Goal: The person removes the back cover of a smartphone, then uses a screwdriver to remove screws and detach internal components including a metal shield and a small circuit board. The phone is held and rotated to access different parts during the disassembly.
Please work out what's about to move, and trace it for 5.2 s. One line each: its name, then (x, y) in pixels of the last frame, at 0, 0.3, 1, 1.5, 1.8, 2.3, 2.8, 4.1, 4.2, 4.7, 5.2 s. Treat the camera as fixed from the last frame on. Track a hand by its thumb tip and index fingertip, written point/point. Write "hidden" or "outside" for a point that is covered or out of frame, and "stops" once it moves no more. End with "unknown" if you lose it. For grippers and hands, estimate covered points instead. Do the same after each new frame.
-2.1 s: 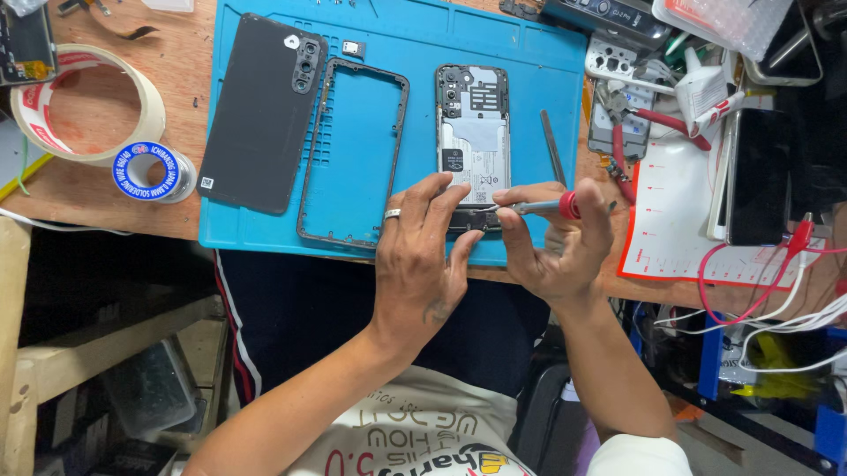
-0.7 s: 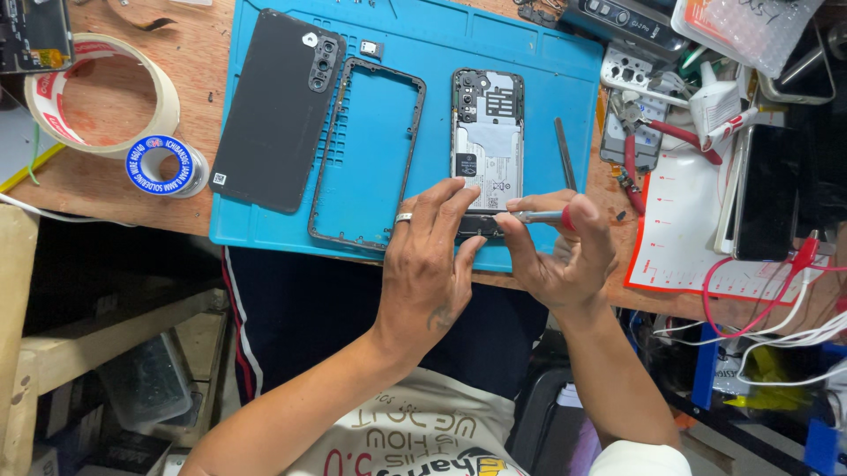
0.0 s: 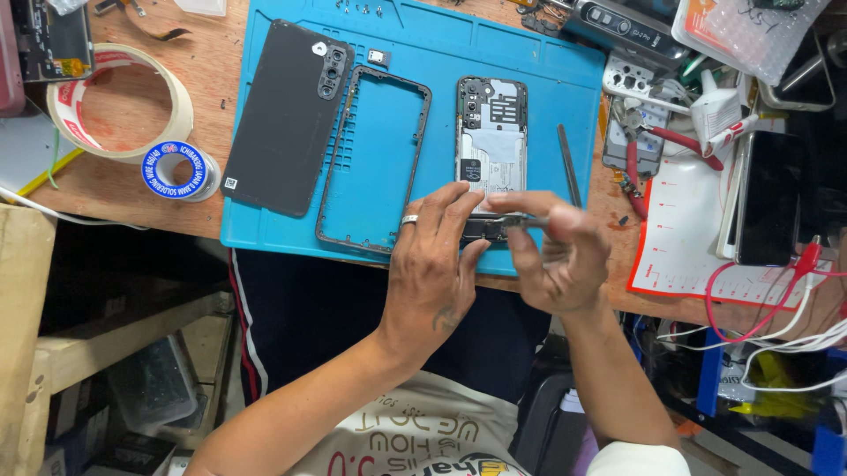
precision screwdriver with red cap: (529, 219) (548, 224) (546, 225) (553, 214) (550, 215) (551, 214) (572, 215) (585, 211) (586, 211) (586, 206) (593, 204)
left hand: (479, 242)/(477, 194) (480, 244)/(477, 197) (480, 242)/(478, 197) (481, 244)/(479, 197) (482, 244)/(480, 197) (485, 245)/(479, 198) (489, 230)/(487, 214) (469, 233)/(480, 231) (466, 236)/(480, 227) (464, 233)/(485, 216) (448, 207)/(471, 190)
right hand: (506, 237)/(548, 202) (527, 226)/(579, 197) (522, 225)/(581, 202) (534, 223)/(603, 191) (531, 221)/(600, 190) (536, 220)/(620, 192) (566, 219)/(663, 192) (578, 215)/(674, 185) (579, 213)/(675, 184) (580, 210)/(671, 183) (586, 205)/(680, 178)

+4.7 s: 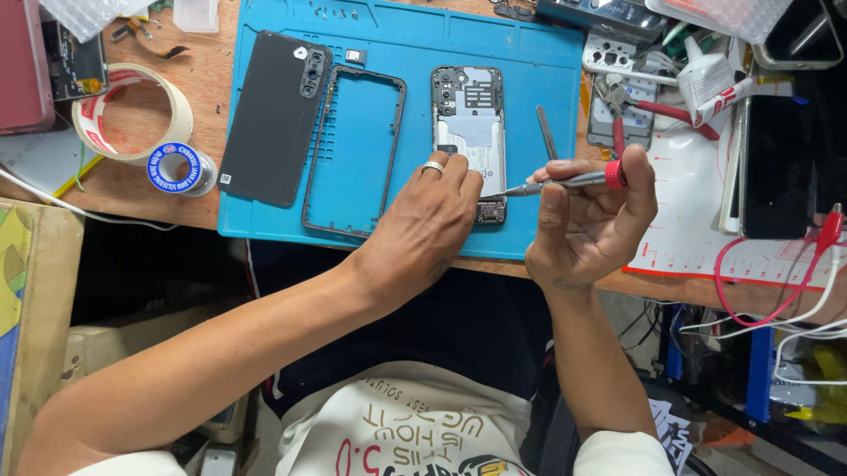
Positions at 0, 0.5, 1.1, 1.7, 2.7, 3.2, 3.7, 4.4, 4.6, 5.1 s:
precision screwdriver with red cap: (556, 184) (564, 182) (563, 180) (571, 176) (545, 53) (495, 47) (473, 59) (492, 52) (488, 46) (486, 45)
left hand: (443, 218)/(461, 200) (423, 192)/(443, 174) (447, 216)/(447, 209) outside (474, 210)/(461, 146) (476, 213)/(461, 147) (479, 215)/(462, 150) (458, 162)/(452, 152) (417, 63)/(428, 61) (429, 19)/(432, 12)
right hand: (551, 188)/(638, 154) (559, 184)/(649, 150) (560, 181)/(644, 153) (566, 176)/(650, 148) (534, 67)/outside (473, 72)/outside (446, 78)/(471, 16) (476, 76)/(499, 8) (467, 58)/outside (473, 68)/outside

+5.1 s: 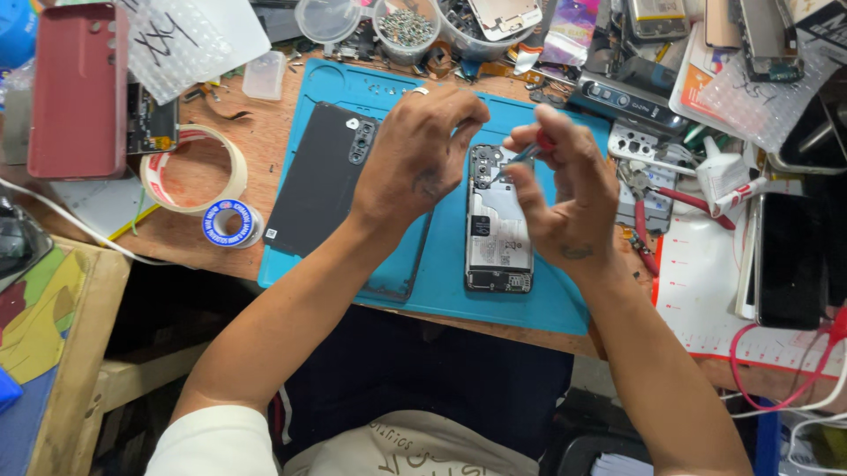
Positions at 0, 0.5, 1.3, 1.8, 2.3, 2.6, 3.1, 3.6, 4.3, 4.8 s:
precision screwdriver with red cap: (527, 153) (529, 159) (540, 151) (571, 138) (578, 139) (581, 139) (578, 136) (558, 146) (550, 158) (538, 169)
left hand: (475, 125)/(478, 120) (464, 158)/(485, 163) (476, 183)/(487, 173) (462, 122)/(462, 119) (414, 85)/(410, 80) (409, 82)/(415, 76) (404, 92)/(410, 83) (419, 65)/(422, 59) (419, 59)/(419, 59) (409, 56)/(411, 53)
right hand: (513, 170)/(544, 118) (507, 164)/(539, 114) (519, 165)/(572, 111) (551, 142)/(616, 94) (558, 143)/(621, 92) (562, 144)/(627, 96) (560, 142)/(621, 94) (531, 158)/(580, 113) (521, 164)/(560, 123) (521, 179)/(543, 144)

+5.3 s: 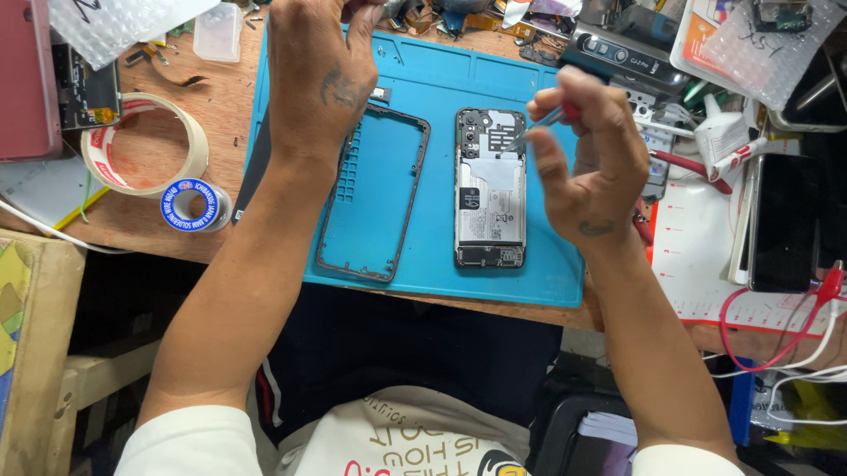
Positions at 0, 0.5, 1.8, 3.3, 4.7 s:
precision screwdriver with red cap: (551, 118) (537, 131) (542, 135) (547, 126) (556, 121)
left hand: (371, 8)/(369, 4) (365, 5)/(365, 1) (379, 36)/(377, 34) (409, 46)/(413, 51) (411, 54)/(403, 54)
right hand: (536, 133)/(567, 78) (524, 131)/(550, 87) (520, 143)/(549, 99) (527, 136)/(559, 91) (528, 133)/(562, 91)

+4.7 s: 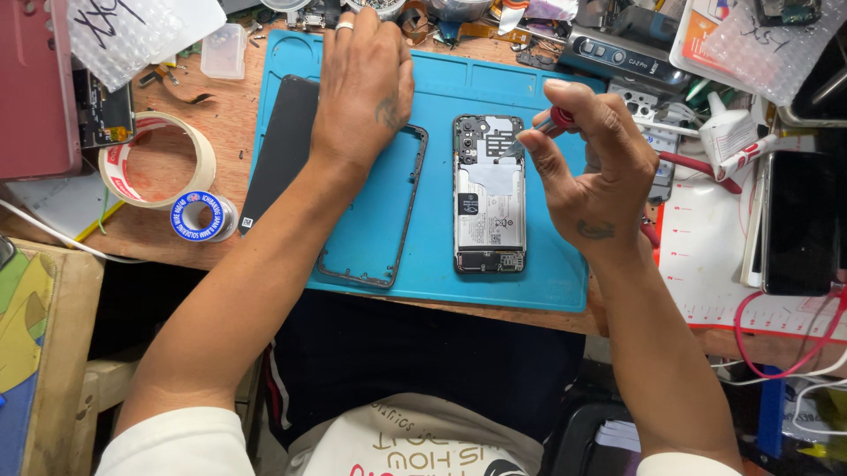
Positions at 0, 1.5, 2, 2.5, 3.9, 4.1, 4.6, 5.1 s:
precision screwdriver with red cap: (545, 126) (552, 125) (572, 119) (580, 113) (553, 111) (548, 108) (535, 98) (525, 101)
left hand: (407, 64)/(399, 64) (461, 94)/(468, 97) (483, 140)/(486, 142) (415, 65)/(429, 62) (455, 114)/(467, 117) (458, 116)/(466, 119) (460, 118)/(468, 119) (463, 128)/(471, 121)
right hand: (519, 138)/(549, 96) (537, 128)/(581, 82) (561, 117)/(622, 67) (563, 116)/(623, 66) (543, 114)/(582, 72) (537, 109)/(575, 67) (511, 103)/(547, 52) (526, 99)/(557, 46)

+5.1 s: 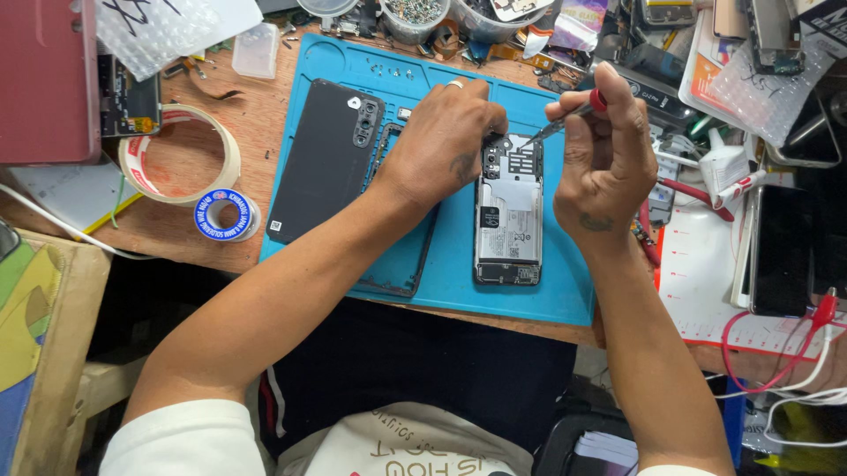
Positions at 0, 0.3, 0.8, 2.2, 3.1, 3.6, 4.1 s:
precision screwdriver with red cap: (561, 123) (556, 131) (571, 125) (576, 120) (605, 115) (599, 119) (578, 119)
left hand: (487, 142)/(496, 136) (485, 139)/(499, 134) (485, 133)/(504, 121) (498, 131)/(506, 126) (465, 75)/(467, 71) (446, 55)/(459, 52) (466, 128)/(488, 129)
right hand: (563, 121)/(597, 76) (556, 120)/(593, 79) (570, 133)/(611, 85) (557, 125)/(627, 76) (583, 123)/(670, 79) (580, 124)/(664, 80) (554, 127)/(626, 82)

